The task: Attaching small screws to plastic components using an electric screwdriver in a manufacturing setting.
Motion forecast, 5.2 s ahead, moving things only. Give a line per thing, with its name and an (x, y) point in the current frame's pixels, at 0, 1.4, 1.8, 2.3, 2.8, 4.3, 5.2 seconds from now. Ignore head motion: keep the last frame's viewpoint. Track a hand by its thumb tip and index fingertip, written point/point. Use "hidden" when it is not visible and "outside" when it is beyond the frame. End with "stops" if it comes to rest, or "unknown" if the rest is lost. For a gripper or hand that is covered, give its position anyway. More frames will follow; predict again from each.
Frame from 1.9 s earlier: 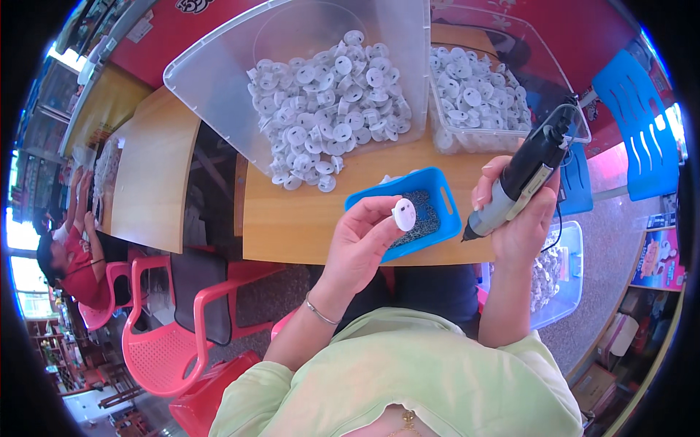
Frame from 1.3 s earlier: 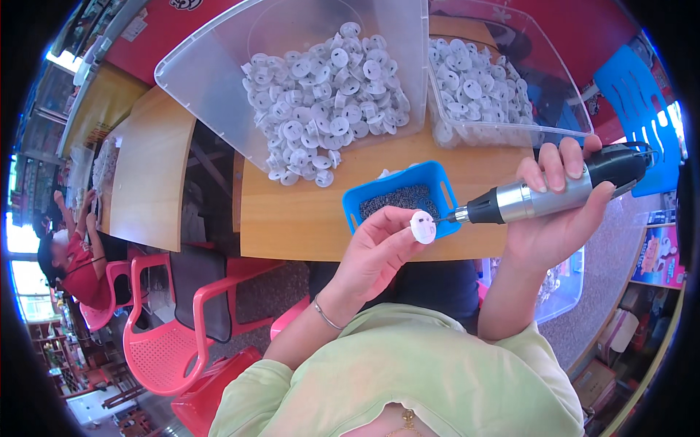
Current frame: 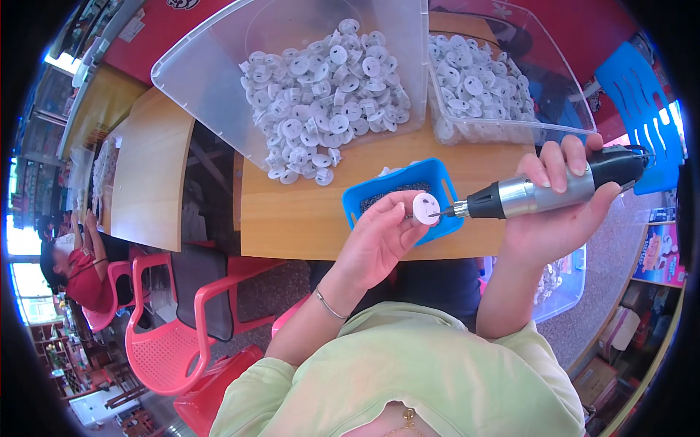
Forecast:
black and silver electric screwdriver: (552, 189) (553, 196) (552, 197) (554, 200) (561, 197) (560, 199) (564, 203)
left hand: (408, 203)/(421, 192) (407, 214)/(415, 200) (409, 215)/(415, 198) (412, 217)/(417, 200) (409, 212)/(412, 200) (415, 218)/(420, 202) (412, 217)/(420, 204)
right hand: (623, 196)/(598, 134) (628, 211)/(602, 135) (627, 216)/(601, 137) (620, 230)/(600, 146) (639, 218)/(612, 134) (633, 230)/(609, 124) (639, 245)/(621, 133)

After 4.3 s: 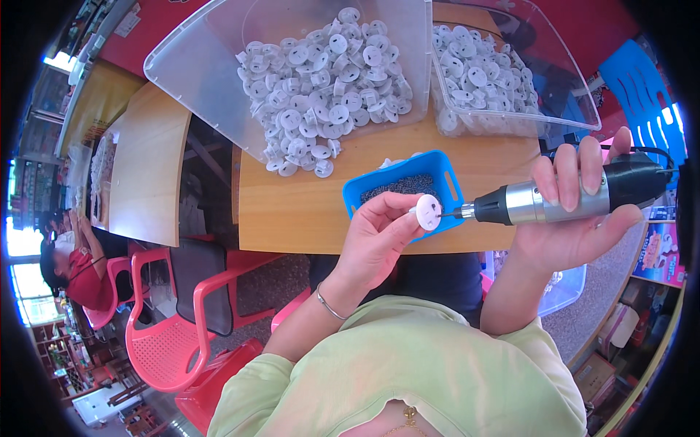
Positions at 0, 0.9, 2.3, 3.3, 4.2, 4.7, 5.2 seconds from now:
black and silver electric screwdriver: (569, 196) (572, 200) (544, 187) (515, 169) (499, 169) (529, 175) (536, 182)
round white plastic component: (324, 168) (324, 168) hidden (324, 169) (311, 171) (393, 205) (389, 209)
left hand: (417, 213)/(423, 195) (414, 211)/(422, 197) (338, 169)/(343, 147) (333, 174)/(326, 155) (309, 165)/(316, 154) (426, 214)/(426, 194) (423, 211)/(416, 204)
right hand: (641, 230)/(618, 120) (646, 246)/(630, 130) (591, 172)/(572, 129) (531, 161)/(531, 124) (469, 167)/(494, 140) (563, 170)/(565, 127) (578, 180)/(575, 133)

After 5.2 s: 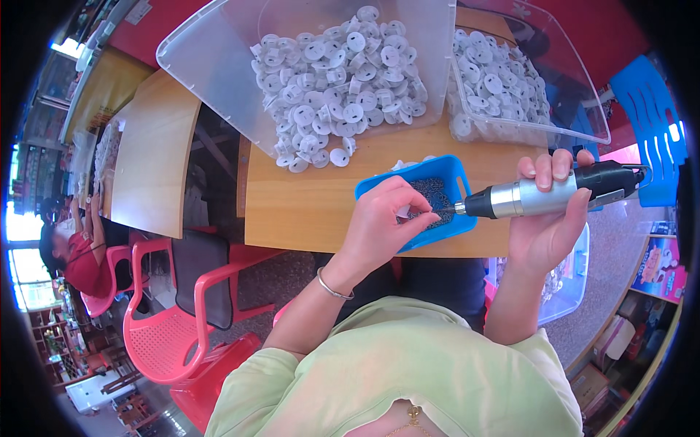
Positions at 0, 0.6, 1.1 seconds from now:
black and silver electric screwdriver: (549, 193) (568, 207) (567, 213)
left hand: (434, 215)/(428, 207) (425, 204)/(429, 199) (425, 194)/(438, 198)
right hand: (590, 194)/(589, 148) (632, 225)/(621, 168) (625, 242)/(619, 179)

